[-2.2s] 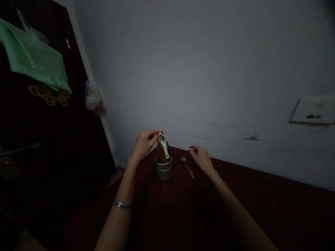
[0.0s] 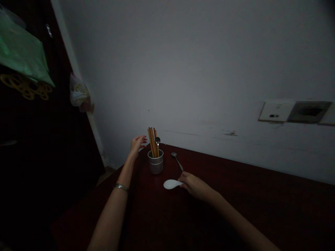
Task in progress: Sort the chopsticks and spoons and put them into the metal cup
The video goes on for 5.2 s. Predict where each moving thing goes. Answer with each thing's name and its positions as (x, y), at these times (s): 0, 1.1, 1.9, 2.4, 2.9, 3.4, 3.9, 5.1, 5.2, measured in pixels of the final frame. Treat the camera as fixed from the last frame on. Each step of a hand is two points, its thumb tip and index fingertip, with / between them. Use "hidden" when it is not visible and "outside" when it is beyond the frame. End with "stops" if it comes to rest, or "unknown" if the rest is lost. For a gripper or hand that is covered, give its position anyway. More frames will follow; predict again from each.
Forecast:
white ceramic soup spoon: (173, 184) (167, 191) stops
long-handled metal spoon: (158, 148) (158, 148) (158, 148) (158, 148) (160, 139) (169, 125) (167, 126) (136, 165) (136, 166)
left hand: (145, 136)/(146, 137) (149, 139)/(151, 140) (153, 143)/(153, 146) unknown
right hand: (182, 185)/(178, 185) (178, 190)/(169, 186) (160, 147)/(158, 147) (159, 149)/(157, 150) (160, 136)/(160, 137) (171, 121)/(169, 121) (169, 121)/(167, 122) (197, 135)/(194, 137) (195, 136)/(193, 137)

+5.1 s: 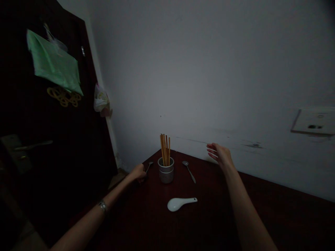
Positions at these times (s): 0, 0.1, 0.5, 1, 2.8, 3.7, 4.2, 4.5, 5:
long-handled metal spoon: (147, 171) (147, 173) (146, 178) (147, 178) (144, 179) stops
dark wooden chopstick: hidden hidden hidden hidden hidden (173, 144) (193, 127) (185, 128) (153, 126)
wooden chopstick: hidden hidden hidden hidden hidden (175, 147) (195, 130) (187, 131) (198, 144)
left hand: (147, 177)/(145, 178) (147, 179)/(145, 181) (145, 185)/(143, 186) (143, 184)/(143, 187) (165, 154)/(166, 152) (166, 156)/(168, 155) (155, 136)/(154, 134) (184, 146)/(184, 144) (153, 135)/(153, 136)
right hand: (212, 144)/(209, 146) (211, 145)/(208, 146) (207, 146)/(204, 148) (206, 147)/(203, 149) (169, 155)/(169, 152) (172, 149)/(173, 147) (192, 129)/(193, 126) (184, 132)/(185, 129) (195, 138)/(195, 137)

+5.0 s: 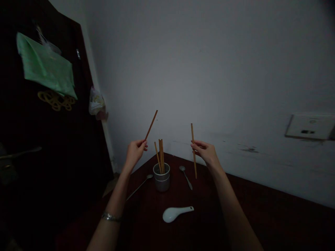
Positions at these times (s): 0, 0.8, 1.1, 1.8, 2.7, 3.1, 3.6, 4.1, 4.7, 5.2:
dark wooden chopstick: (149, 132) (165, 163) (154, 169) stops
wooden chopstick: (194, 151) (198, 172) (202, 176) stops
wooden chopstick: hidden hidden hidden hidden (150, 144) (150, 147) (161, 178) (155, 221) outside (130, 247)
wooden chopstick: hidden hidden hidden hidden (151, 144) (150, 148) (161, 188) (199, 221) (210, 218) (209, 212)
left hand: (148, 141)/(149, 142) (153, 170)/(154, 172) unknown
right hand: (191, 144)/(192, 142) (196, 170)/(196, 169) (194, 160)/(192, 158) (166, 166)/(167, 160) (180, 156)/(179, 150) (159, 158)/(156, 156) (163, 188)/(170, 182) (196, 211)/(194, 204) (206, 209)/(205, 207) (206, 203)/(205, 203)

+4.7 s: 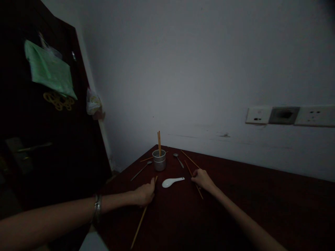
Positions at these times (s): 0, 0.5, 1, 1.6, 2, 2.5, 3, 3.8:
wooden chopstick: (145, 209) (139, 204) (148, 197) stops
wooden chopstick: (159, 144) (159, 144) (159, 144) (159, 144) (159, 144) (159, 143) (166, 142) (183, 139)
wooden chopstick: (160, 144) (160, 144) (160, 144) (160, 144) (160, 144) (160, 143) (167, 141) (185, 138)
left hand: (153, 196)/(154, 178) (148, 200)/(158, 179) (153, 205)/(159, 204) (157, 145)/(155, 142) (162, 144)/(157, 140) (162, 145)/(161, 145) unknown
right hand: (193, 179)/(193, 178) (193, 175)/(192, 176) (190, 171)/(191, 172) (206, 172)/(202, 170) (222, 194)/(215, 190) (244, 216)/(234, 210) (238, 209)/(228, 205) (181, 143)/(180, 140)

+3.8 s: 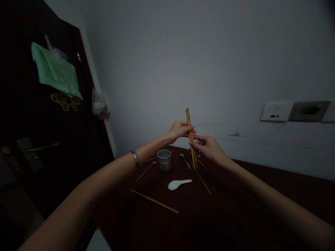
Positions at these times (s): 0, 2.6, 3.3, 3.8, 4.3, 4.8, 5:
wooden chopstick: (191, 139) (157, 147) (121, 172) (120, 210) stops
wooden chopstick: (193, 138) (182, 166) (180, 169) (181, 172) stops
left hand: (195, 128)/(194, 131) (161, 150)/(160, 151) (124, 170)/(126, 169) (122, 199)/(123, 186) (124, 195)/(124, 181) (127, 191)/(127, 175) (127, 192)/(128, 176)
right hand: (189, 143)/(187, 140) (189, 175)/(187, 177) (182, 171)/(182, 171) (184, 168)/(183, 169) (203, 173)/(202, 170) (197, 175)/(196, 167) (196, 175)/(196, 165)

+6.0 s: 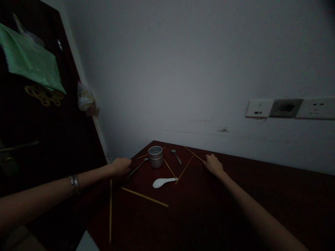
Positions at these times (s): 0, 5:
left hand: (128, 168)/(129, 166) (209, 151)/(210, 148)
right hand: (205, 161)/(205, 160) (294, 211)/(291, 207)

